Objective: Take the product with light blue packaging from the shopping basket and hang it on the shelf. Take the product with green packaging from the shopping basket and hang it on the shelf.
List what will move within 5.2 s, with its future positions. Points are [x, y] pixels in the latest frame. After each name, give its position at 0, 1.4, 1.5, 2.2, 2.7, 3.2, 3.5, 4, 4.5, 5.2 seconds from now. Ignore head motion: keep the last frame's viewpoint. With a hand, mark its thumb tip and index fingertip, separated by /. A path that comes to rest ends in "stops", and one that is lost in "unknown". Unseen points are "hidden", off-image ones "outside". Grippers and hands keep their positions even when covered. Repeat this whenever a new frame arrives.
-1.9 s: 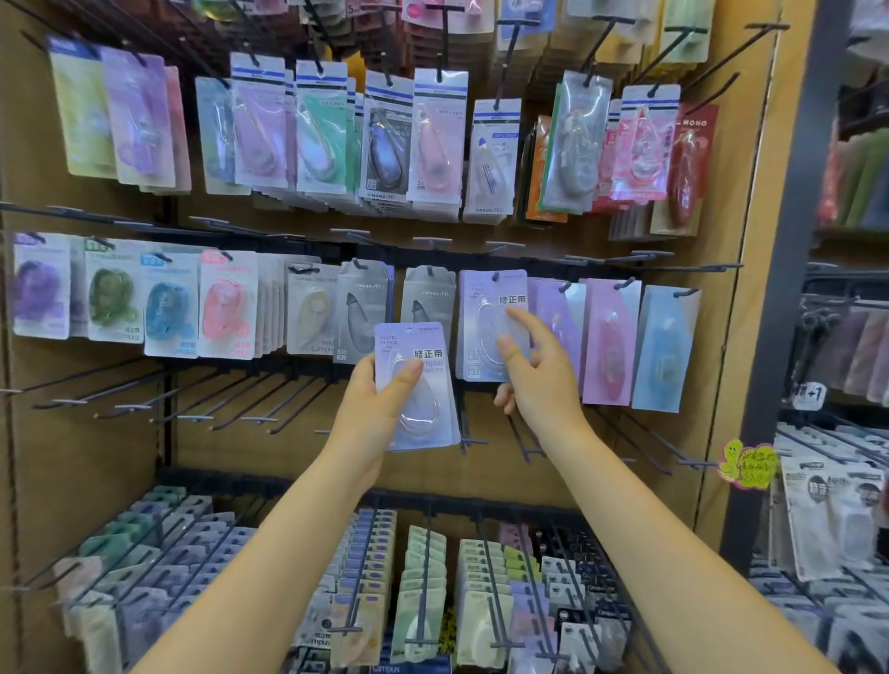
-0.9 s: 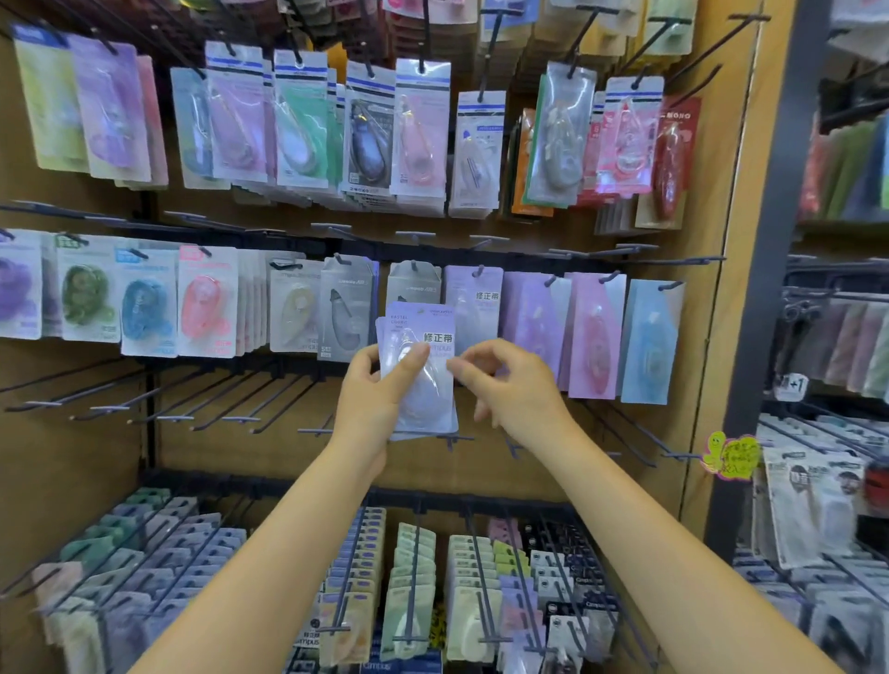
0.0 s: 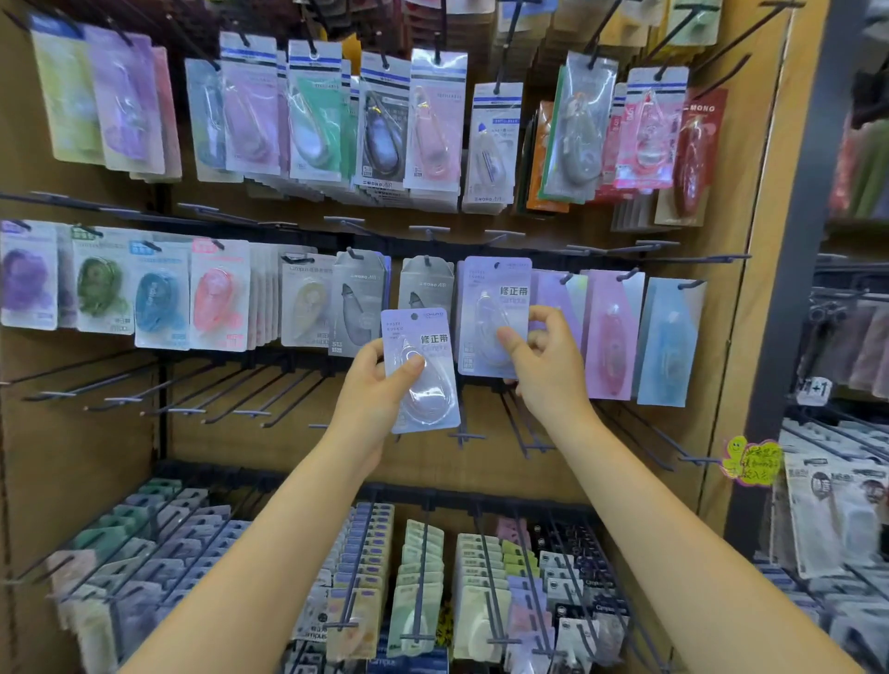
lavender correction tape pack: [420, 370] [488, 316] [488, 315] [491, 316] [491, 316] [491, 316] [491, 316] hidden hidden hidden
left hand: [417, 354]/[410, 342] [486, 300]/[482, 288] [485, 300]/[481, 288] [481, 323]/[480, 275] [499, 327]/[494, 280] [499, 340]/[493, 285] [471, 552]/[458, 527] outside outside outside
right hand: [504, 323]/[518, 314] [496, 320]/[510, 277] [495, 319]/[509, 276] [547, 324]/[551, 297] [529, 326]/[533, 291] [538, 347]/[538, 308] [535, 556]/[525, 539] outside outside outside

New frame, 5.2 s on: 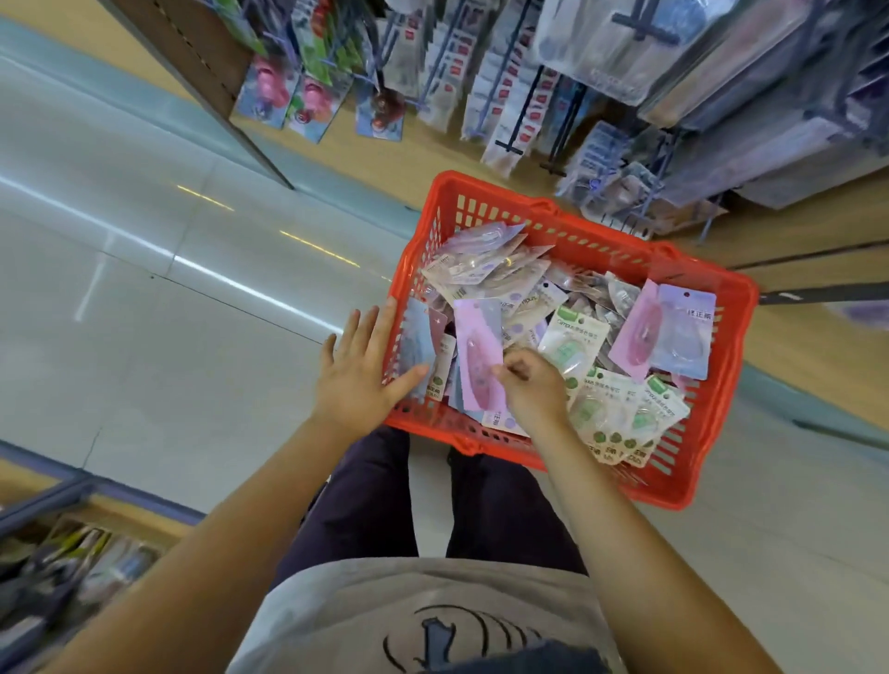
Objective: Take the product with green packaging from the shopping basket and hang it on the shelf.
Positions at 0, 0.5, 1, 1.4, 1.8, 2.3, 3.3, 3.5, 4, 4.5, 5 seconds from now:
pink correction tape pack: [481, 354] [480, 355] [452, 361] [492, 359] [357, 361] [346, 355] hidden hidden hidden hidden hidden
light blue correction tape pack: [460, 378] [460, 378] [473, 352] [434, 354] [387, 356] [382, 352] hidden hidden hidden hidden hidden
light blue correction tape pack: [415, 347] [415, 347] [415, 347] [415, 347] [415, 347] [477, 355] [583, 337] [569, 330] [575, 326] [575, 304] [576, 312]
lavender correction tape pack: [682, 332] [682, 332] [682, 332] [682, 332] [682, 332] [682, 332] [675, 323] [663, 316] [626, 325] [629, 314] [638, 318]
pink correction tape pack: [638, 331] [638, 331] [638, 331] [638, 331] [638, 331] [638, 331] [638, 331] [638, 331] [638, 331] [685, 348] [682, 341]
left hand: [422, 366]/[385, 304] [423, 373]/[384, 311] [429, 375]/[386, 313] [473, 420]/[428, 326] [385, 386]/[373, 349] [370, 369]/[374, 341] [627, 351]/[595, 317] [604, 343]/[589, 318] [608, 343]/[596, 316] [614, 317]/[591, 287] [612, 317]/[592, 300]
right hand: [495, 369]/[499, 374] [496, 361]/[503, 354] [433, 370]/[482, 339] [475, 371]/[490, 336] [444, 342]/[446, 338] [490, 339]/[493, 365] [641, 321]/[698, 310] [621, 324]/[669, 311] [634, 319]/[672, 299] [632, 298]/[632, 306] [641, 297]/[640, 302]

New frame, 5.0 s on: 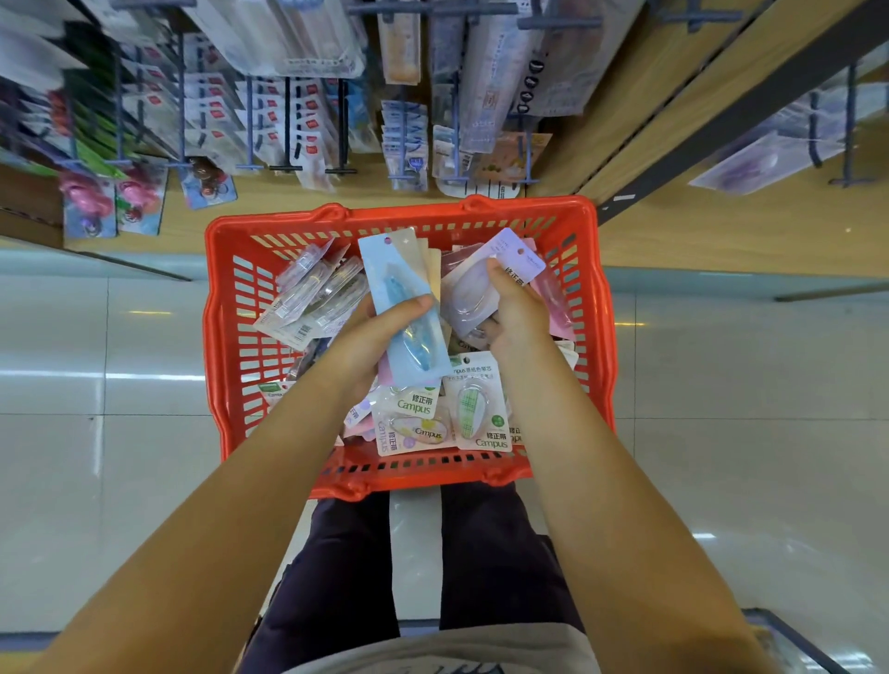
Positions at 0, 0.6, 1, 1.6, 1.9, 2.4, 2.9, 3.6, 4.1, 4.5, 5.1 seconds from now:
light blue correction tape pack: [406, 307] [404, 275] [344, 346] outside hidden hidden hidden hidden hidden hidden hidden
lavender correction tape pack: [489, 282] [527, 289] [511, 338] [358, 263] hidden hidden hidden hidden hidden hidden hidden
pink correction tape pack: [535, 289] [494, 265] [445, 348] hidden hidden hidden hidden hidden hidden hidden hidden
left hand: [428, 301]/[425, 286] [436, 279]/[422, 252] [394, 345]/[378, 297] [212, 362]/[123, 196] unknown
right hand: [475, 262]/[484, 265] [528, 281]/[516, 271] [503, 325]/[475, 307] [306, 177]/[233, 191] unknown

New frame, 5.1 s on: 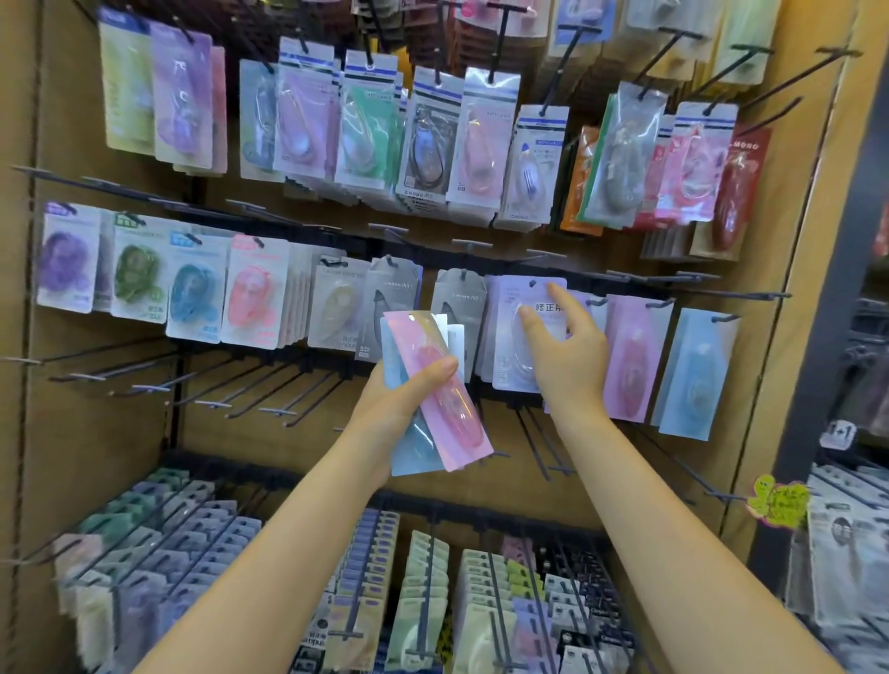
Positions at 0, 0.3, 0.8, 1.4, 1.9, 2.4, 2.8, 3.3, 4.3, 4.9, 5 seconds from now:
pink correction tape pack: hidden hidden hidden hidden hidden [580, 395] [582, 385] [608, 402] [653, 422] [671, 379] [669, 371]
light blue correction tape pack: hidden hidden hidden [630, 409] [633, 414] [645, 409] [654, 403] [698, 405] [784, 383] stops
light blue correction tape pack: [411, 399] [420, 397] [502, 406] [564, 403] [561, 406] [562, 404] [562, 401] [584, 406] [626, 417] [589, 412] [585, 413]
pink correction tape pack: [439, 391] [455, 391] [580, 397] [769, 379] [769, 380] [760, 369] stops
left hand: [458, 364]/[438, 348] [462, 366]/[448, 348] [551, 379]/[530, 366] [610, 378]/[584, 365] [601, 381]/[581, 364] [602, 382]/[593, 371] [597, 382]/[597, 367] [623, 383]/[618, 373] [665, 397]/[652, 396] [625, 373]/[620, 385] [617, 372]/[616, 386]
right hand: [530, 306]/[552, 282] [525, 318]/[536, 300] [543, 401]/[543, 391] [680, 379]/[695, 344] [677, 377]/[696, 345] [656, 389]/[644, 379] [604, 408]/[597, 393] [670, 410]/[666, 405] [743, 446]/[734, 462] [699, 409]/[692, 411] [695, 395]/[687, 399]

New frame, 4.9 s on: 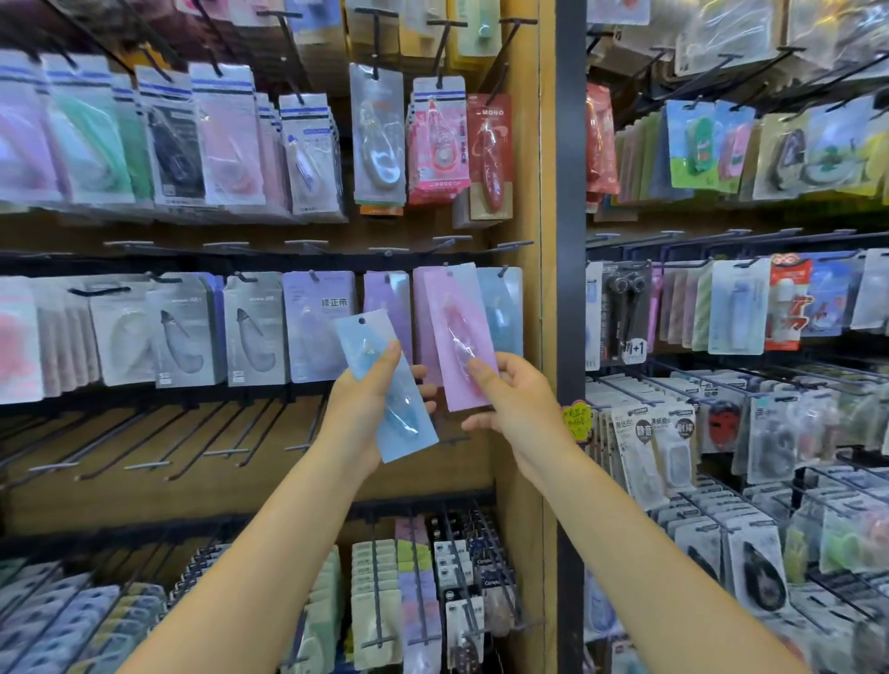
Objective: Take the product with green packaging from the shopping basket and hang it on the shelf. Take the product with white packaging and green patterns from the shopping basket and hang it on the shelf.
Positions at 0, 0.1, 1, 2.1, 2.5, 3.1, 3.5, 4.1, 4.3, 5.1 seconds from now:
pink correction tape pack: [460, 336] [458, 329] [445, 320] [445, 320] [445, 320] [445, 320] [445, 320] hidden hidden hidden
light blue correction tape pack: [386, 385] [380, 387] [392, 364] [504, 330] [495, 325] [495, 325] [495, 325] hidden hidden hidden
left hand: [400, 341]/[408, 353] [392, 342]/[401, 355] [392, 343]/[398, 346] [500, 340]/[491, 345] [456, 331]/[444, 303] [444, 324]/[436, 283] [435, 413]/[421, 396] outside outside outside
right hand: [470, 359]/[468, 361] [467, 347]/[463, 352] [429, 358]/[436, 361] [515, 338]/[523, 303] [500, 329]/[507, 293] [470, 302]/[481, 274] [491, 399]/[484, 389] outside outside outside

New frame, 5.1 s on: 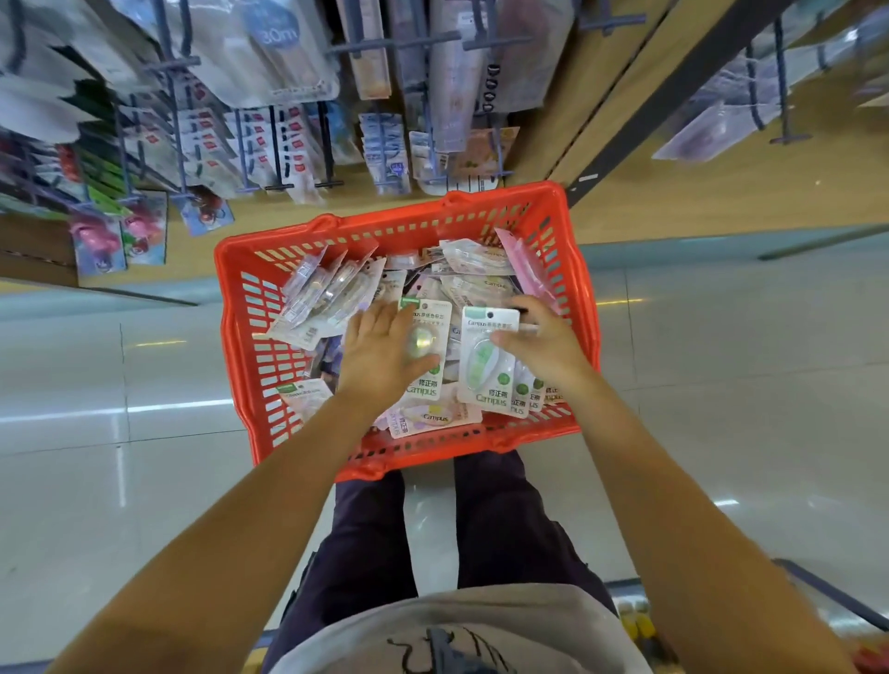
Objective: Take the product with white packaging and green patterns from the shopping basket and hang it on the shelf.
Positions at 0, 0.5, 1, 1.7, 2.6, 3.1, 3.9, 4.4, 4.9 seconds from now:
white and green Campus correction tape pack: [424, 347] [424, 324] [414, 339] [415, 367] [423, 355] [408, 367] hidden hidden hidden
white and green Campus correction tape packs: [488, 357] [486, 357] [448, 345] [439, 365] [439, 356] [415, 364] [411, 376] [399, 381] [385, 364]
white and green Campus correction tape packs: [532, 378] [532, 378] [532, 378] [532, 378] [502, 369] [501, 367] [496, 378] [494, 368] [437, 357]
left hand: [436, 353]/[410, 306] [430, 342]/[421, 321] [454, 357]/[427, 321] [457, 371]/[453, 337] [459, 358]/[450, 337] [429, 362]/[427, 344] [423, 376]/[421, 353] [415, 384]/[410, 357] [431, 356]/[417, 324]
right hand: [492, 335]/[499, 306] [508, 330]/[506, 315] [472, 317]/[472, 314] [456, 322]/[455, 315] [494, 364]/[521, 358] [490, 375]/[523, 319] [492, 391]/[505, 352] [493, 374]/[507, 338] [438, 359]/[451, 319]

